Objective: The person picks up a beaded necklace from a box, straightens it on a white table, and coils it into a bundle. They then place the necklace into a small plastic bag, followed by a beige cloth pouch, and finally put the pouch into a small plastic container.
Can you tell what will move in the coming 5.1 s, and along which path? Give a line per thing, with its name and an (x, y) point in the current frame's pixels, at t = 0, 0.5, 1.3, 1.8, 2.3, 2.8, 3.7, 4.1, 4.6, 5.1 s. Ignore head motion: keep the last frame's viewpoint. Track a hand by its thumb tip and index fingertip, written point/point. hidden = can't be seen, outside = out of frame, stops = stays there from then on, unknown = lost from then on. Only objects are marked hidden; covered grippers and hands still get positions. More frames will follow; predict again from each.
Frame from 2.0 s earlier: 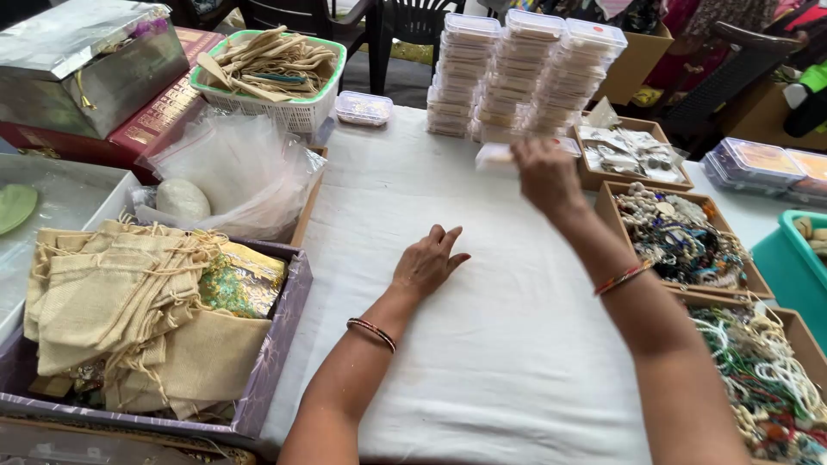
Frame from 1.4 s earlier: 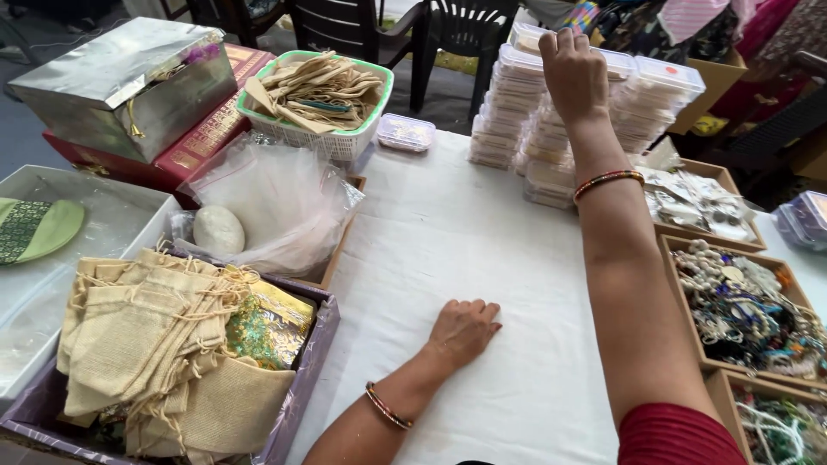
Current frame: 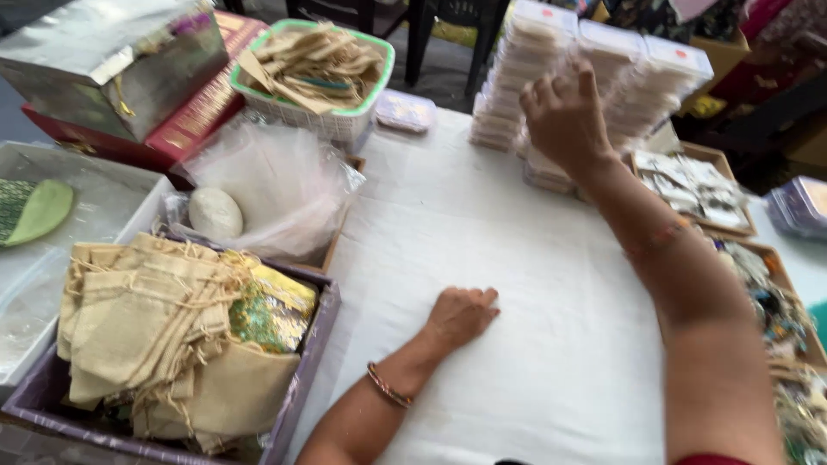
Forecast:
cream beaded necklace with orange beads: hidden outside outside outside outside outside outside outside (648, 376) (491, 287)
left hand: (499, 314)/(485, 307) (492, 389)/(495, 346) unknown
right hand: (530, 103)/(537, 96) outside unknown

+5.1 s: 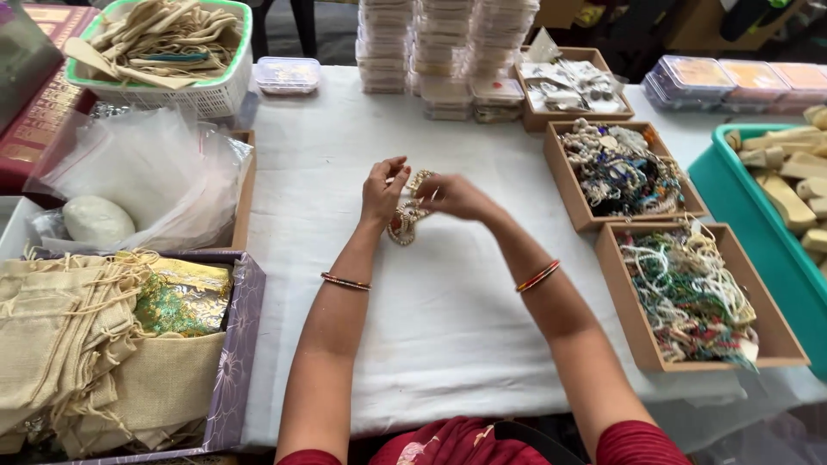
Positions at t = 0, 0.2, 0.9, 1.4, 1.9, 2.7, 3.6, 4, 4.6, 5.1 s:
cream beaded necklace with orange beads: (408, 209) (412, 206) (413, 204) (411, 201) (406, 200) (414, 193) (407, 202) stops
left hand: (408, 169)/(406, 161) (406, 175)/(403, 165) (385, 169)/(389, 155) (377, 199)/(374, 191) (349, 193)/(348, 192) (372, 197)/(365, 198) (352, 197)/(353, 187) (349, 197)/(352, 194) (402, 207)/(398, 200) (417, 202)/(414, 205)
right hand: (424, 204)/(419, 194) (405, 232)/(404, 218) (477, 168)/(476, 159) (412, 270)/(416, 253) (466, 202)/(463, 202) (470, 183)/(472, 173) (476, 196)/(467, 194) (485, 193)/(483, 176) (427, 209)/(428, 206) (423, 213)/(421, 205)

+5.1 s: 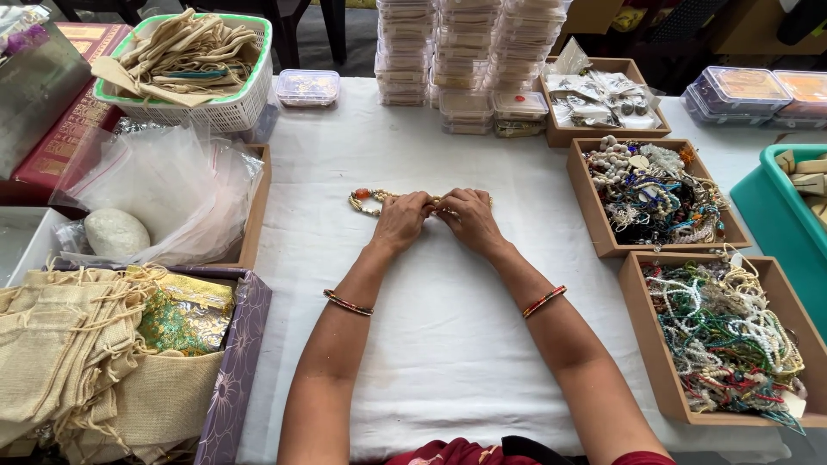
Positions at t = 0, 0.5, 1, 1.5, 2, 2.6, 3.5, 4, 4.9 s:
cream beaded necklace with orange beads: (420, 203) (421, 204) (423, 205) (424, 206) (421, 208) (421, 210) (429, 219) (422, 200) (412, 202)
left hand: (432, 205)/(429, 208) (432, 204)/(430, 206) (433, 206)/(432, 209) (433, 207)/(433, 211) (404, 202)/(404, 214) (425, 238)/(424, 236) (430, 172)/(440, 173) (344, 157)/(345, 150) (337, 189)/(337, 188)
right hand: (438, 216)/(436, 208) (438, 212)/(440, 213) (438, 215)/(441, 212) (439, 215)/(444, 214) (451, 206)/(448, 199) (455, 199)/(454, 201) (432, 223)/(428, 214) (470, 200)/(472, 190) (476, 192)/(487, 202)

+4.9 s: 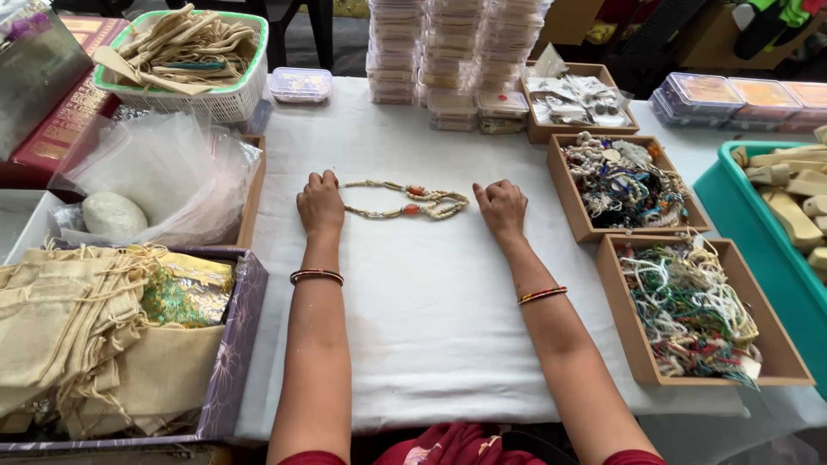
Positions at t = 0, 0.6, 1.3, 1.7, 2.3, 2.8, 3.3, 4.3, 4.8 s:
cream beaded necklace with orange beads: (406, 200) (404, 211) (409, 205) (430, 212) (422, 204) (429, 220) (431, 214) (436, 211) (411, 212)
left hand: (333, 187)/(333, 186) (332, 206)/(336, 204) (337, 207)/(345, 203) (369, 214)/(374, 197) (346, 178)/(350, 172) (347, 190)/(343, 180) (362, 203)/(359, 202) (384, 208)/(369, 185) (361, 208)/(358, 208)
right hand: (468, 190)/(478, 200) (445, 201)/(454, 202) (452, 200)/(450, 199) (476, 186)/(473, 206) (468, 206)/(466, 205) (468, 210)/(473, 196) (488, 190)/(498, 182) (420, 228)/(426, 187) (431, 215)/(432, 194)

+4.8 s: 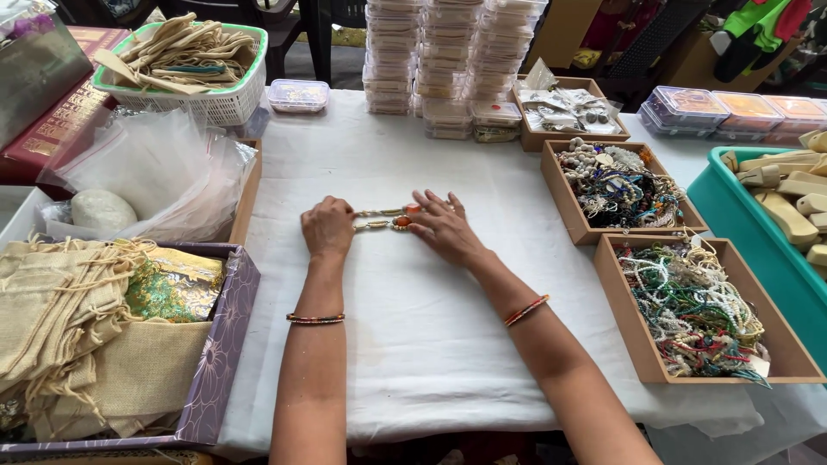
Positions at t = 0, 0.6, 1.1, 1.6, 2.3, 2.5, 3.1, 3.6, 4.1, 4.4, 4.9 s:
cream beaded necklace with orange beads: (398, 218) (395, 220) (415, 214) (411, 207) (401, 213) (402, 213) (426, 207) (414, 212) (411, 247) (410, 241) (407, 222)
left hand: (350, 215)/(348, 215) (357, 214)/(361, 210) (392, 214)/(383, 189) (354, 209)/(365, 174) (383, 217)/(385, 214) (381, 223)/(382, 215) (387, 211)/(382, 206) (368, 188)/(374, 194) (369, 216)/(370, 210) (391, 216)/(385, 191) (389, 215)/(392, 210)
right hand: (416, 220)/(418, 201) (418, 225)/(419, 200) (411, 228)/(411, 197) (448, 205)/(457, 184) (421, 223)/(426, 212) (417, 232)/(422, 210) (472, 188)/(472, 182) (461, 187)/(452, 193) (444, 196)/(438, 210) (428, 211)/(425, 194) (383, 278)/(374, 254)

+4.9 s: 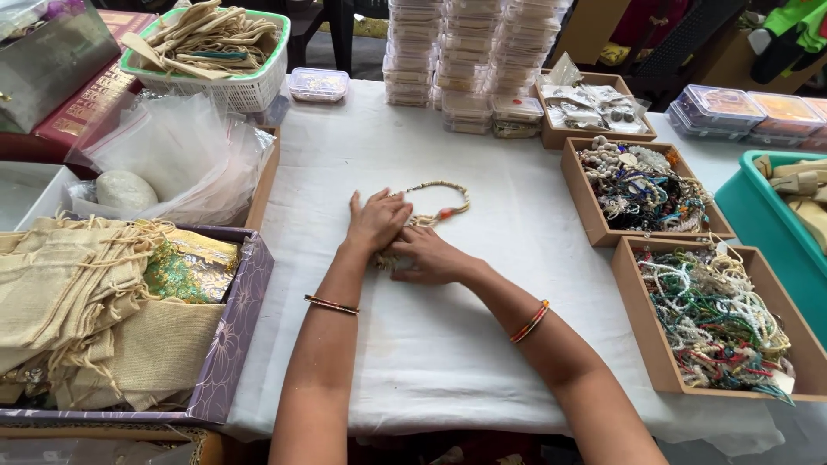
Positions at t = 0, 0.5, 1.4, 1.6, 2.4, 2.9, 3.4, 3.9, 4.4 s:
cream beaded necklace with orange beads: (424, 217) (421, 202) (413, 217) (424, 221) (423, 209) (418, 208) (425, 206) (424, 208) (436, 205)
left hand: (407, 209)/(410, 204) (379, 199)/(371, 190) (355, 193)/(337, 194) (391, 204)/(379, 192) (380, 203)/(357, 184) (379, 205)/(343, 181) (384, 212)/(351, 187) (389, 220)/(354, 188) (384, 214)/(360, 193)
right hand: (398, 272)/(390, 247) (456, 197)/(467, 190) (458, 199)/(475, 222) (455, 199)/(466, 201) (461, 201)/(473, 181) (449, 209)/(456, 185) (487, 192)/(496, 202) (477, 182)/(483, 193) (495, 194)/(504, 171)

